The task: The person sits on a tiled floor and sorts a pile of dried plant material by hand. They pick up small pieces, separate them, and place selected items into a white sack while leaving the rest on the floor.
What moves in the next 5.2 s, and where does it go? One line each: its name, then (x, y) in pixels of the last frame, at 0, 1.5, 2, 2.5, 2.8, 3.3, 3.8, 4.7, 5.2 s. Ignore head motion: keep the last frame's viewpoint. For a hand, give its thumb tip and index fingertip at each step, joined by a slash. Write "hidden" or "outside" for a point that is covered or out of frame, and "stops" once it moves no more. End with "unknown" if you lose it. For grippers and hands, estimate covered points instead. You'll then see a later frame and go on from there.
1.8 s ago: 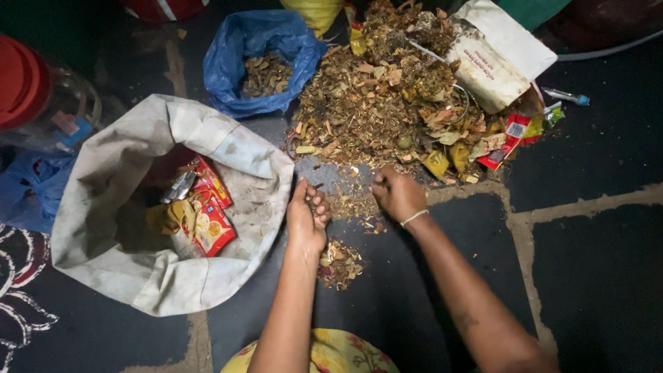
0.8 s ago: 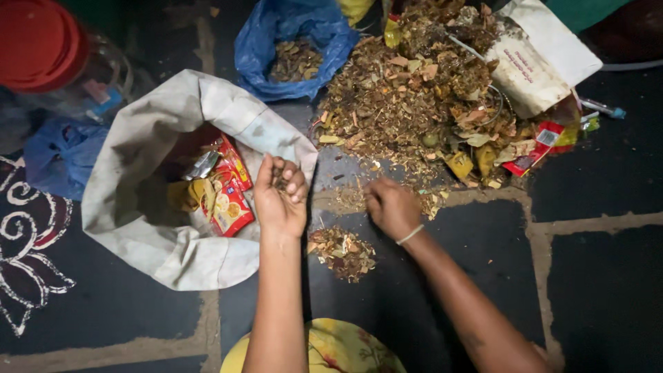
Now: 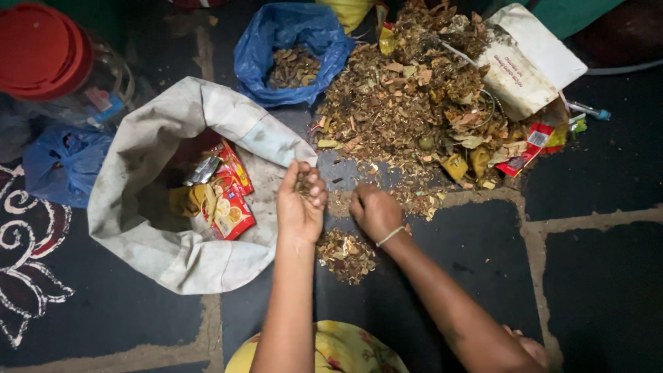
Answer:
handful of brown dried pieces: (305, 183) (336, 190) (334, 191) (335, 191) (334, 190) (334, 191) (336, 191) (338, 191) (342, 197)
left hand: (292, 164)/(304, 171) (325, 176)/(333, 172) (324, 175)/(333, 171) (324, 176)/(333, 170) (324, 175)/(333, 171) (324, 176)/(334, 171) (326, 176)/(335, 171) (329, 175)/(337, 172) (334, 180)/(343, 176)
right hand: (354, 197)/(357, 197) (356, 227)/(371, 197) (424, 195)/(428, 192) (400, 198)/(397, 190) (415, 181)/(413, 183) (421, 180)/(422, 179) (411, 181)/(413, 180) (432, 179)/(433, 174) (417, 184)/(410, 183)

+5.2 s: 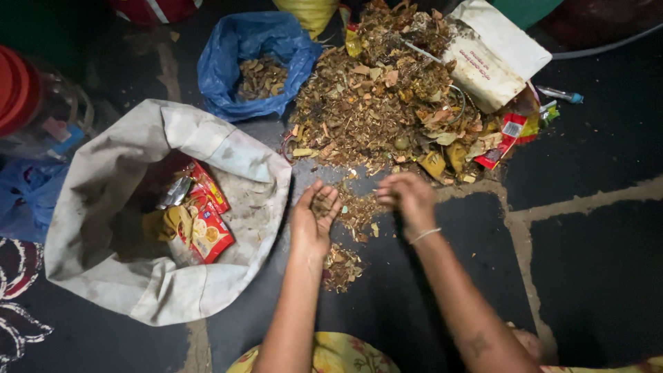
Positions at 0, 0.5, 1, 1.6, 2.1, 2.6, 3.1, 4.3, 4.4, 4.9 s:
left hand: (311, 188)/(320, 184) (302, 182)/(310, 193) (300, 185)/(310, 191) (298, 185)/(308, 191) (298, 185)/(308, 191) (299, 185)/(310, 191) (297, 184)/(308, 190) (299, 182)/(309, 188) (300, 182)/(310, 188) (313, 188)/(327, 185)
right hand: (394, 185)/(387, 185) (363, 194)/(360, 189) (362, 192)/(361, 188) (361, 183)/(360, 185) (365, 178)/(362, 181) (360, 184)/(356, 181) (368, 187)/(364, 189) (368, 227)/(362, 219) (366, 225)/(366, 216) (358, 200)/(358, 195)

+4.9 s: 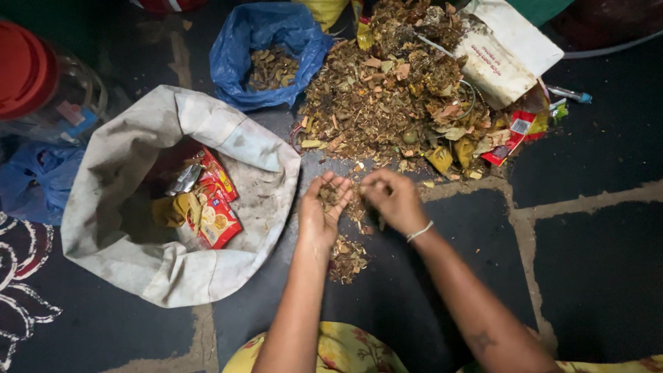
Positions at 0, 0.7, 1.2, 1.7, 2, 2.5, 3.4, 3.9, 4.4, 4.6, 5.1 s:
handful of brown dried pieces: (328, 195) (330, 194) (269, 189) (271, 193) (271, 193) (291, 188) (313, 196) (302, 199) (304, 199) (307, 200) (316, 193)
left hand: (318, 178)/(332, 176) (317, 178)/(333, 178) (251, 163)/(268, 180) (250, 167)/(266, 182) (251, 168)/(267, 182) (271, 167)/(292, 169) (301, 169)/(310, 183) (283, 165)/(297, 191) (286, 167)/(300, 191) (287, 167)/(302, 192) (301, 172)/(313, 182)
right hand: (363, 191)/(363, 185) (371, 196)/(378, 180) (405, 206)/(437, 184) (318, 209)/(317, 177) (335, 226)/(328, 207) (335, 230)/(336, 226) (369, 195)/(365, 190) (343, 236)/(348, 225) (354, 223)/(354, 217) (351, 240)/(351, 229) (351, 228)/(353, 219)

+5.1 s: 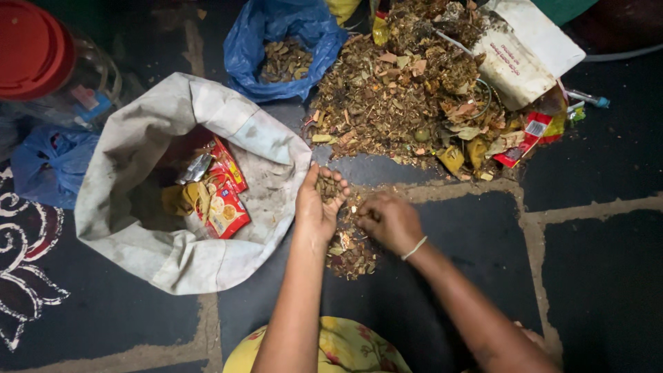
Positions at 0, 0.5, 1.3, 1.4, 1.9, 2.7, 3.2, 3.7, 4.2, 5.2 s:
handful of brown dried pieces: (327, 188) (334, 191) (280, 185) (296, 181) hidden hidden hidden hidden hidden hidden
left hand: (314, 165)/(326, 176) (323, 171)/(338, 175) (252, 165)/(265, 171) (274, 162)/(288, 169) (376, 179)/(386, 185) (319, 155)/(328, 142) (345, 164)/(354, 160) (352, 207)/(350, 203) (361, 259)/(365, 249) (380, 205)/(375, 198)
right hand: (361, 224)/(363, 215) (361, 210)/(359, 199) (326, 247)/(326, 214) (356, 214)/(350, 198) (367, 177)/(348, 179) (373, 170)/(375, 145) (376, 210)/(369, 186) (408, 171)/(409, 151) (456, 202)/(451, 200) (438, 178)/(438, 174)

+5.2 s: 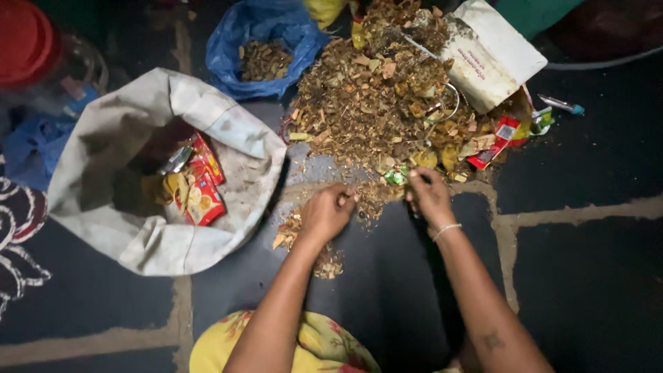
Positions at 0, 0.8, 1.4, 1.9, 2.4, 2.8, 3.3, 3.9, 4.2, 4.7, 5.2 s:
green and silver foil wrapper: (395, 176) (387, 172) (348, 188) (175, 152) (174, 146) stops
large yellow cloth scrap: (425, 159) (425, 159) (425, 159) (423, 156) (393, 166) (342, 175) (313, 194) (349, 206) (352, 212) (347, 202) (276, 164)
left hand: (353, 201)/(350, 194) (356, 196)/(351, 193) (356, 188)/(353, 176) (261, 145)/(202, 137) (355, 181)/(360, 174) (336, 178)/(341, 170) (312, 167)/(309, 169) (362, 218)/(346, 206) (354, 217)/(348, 211) (340, 176)/(347, 168) (287, 149)/(290, 156)
right hand: (411, 176)/(413, 173) (384, 181)/(389, 166) (364, 191)/(362, 185) (421, 173)/(431, 155) (377, 185)/(378, 182) (341, 212)/(341, 205) (413, 173)/(419, 169) (389, 174)/(399, 162) (415, 171)/(412, 176) (364, 183)/(358, 176) (345, 193)/(359, 161)

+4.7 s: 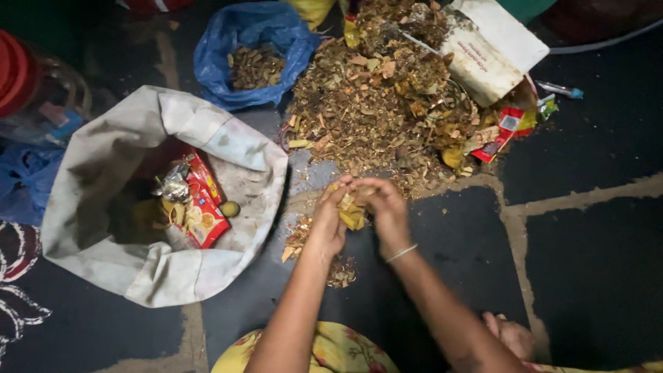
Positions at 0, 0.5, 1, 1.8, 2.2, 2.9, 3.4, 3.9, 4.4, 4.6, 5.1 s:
large yellow cloth scrap: (351, 210) (276, 179) (194, 190) stops
crumpled dirty yellow scrap: (453, 156) (453, 156) (453, 156) (453, 156) (453, 156) (445, 144) (365, 191) (345, 200) (344, 194) (352, 190) (349, 181)
small flat yellow scrap: hidden hidden hidden hidden hidden hidden (419, 171) (417, 166) (396, 170) (404, 153) (356, 214)
left hand: (343, 186)/(349, 176) (287, 165)/(290, 171) (344, 190)/(341, 165) (335, 192)/(340, 184) (338, 182)/(348, 178) (332, 177)/(342, 186) (346, 179)/(364, 185) (330, 174)/(336, 190) (314, 166)/(336, 188) (330, 169)/(343, 184) (353, 178)/(357, 177)
right hand: (368, 191)/(361, 184) (352, 206)/(363, 170) (406, 163)/(405, 145) (421, 174)/(417, 167) (405, 182)/(401, 177) (448, 162)/(449, 150) (356, 211)/(355, 201) (404, 182)/(418, 167) (403, 178)/(403, 171) (409, 156)/(409, 147) (352, 214)/(354, 208)

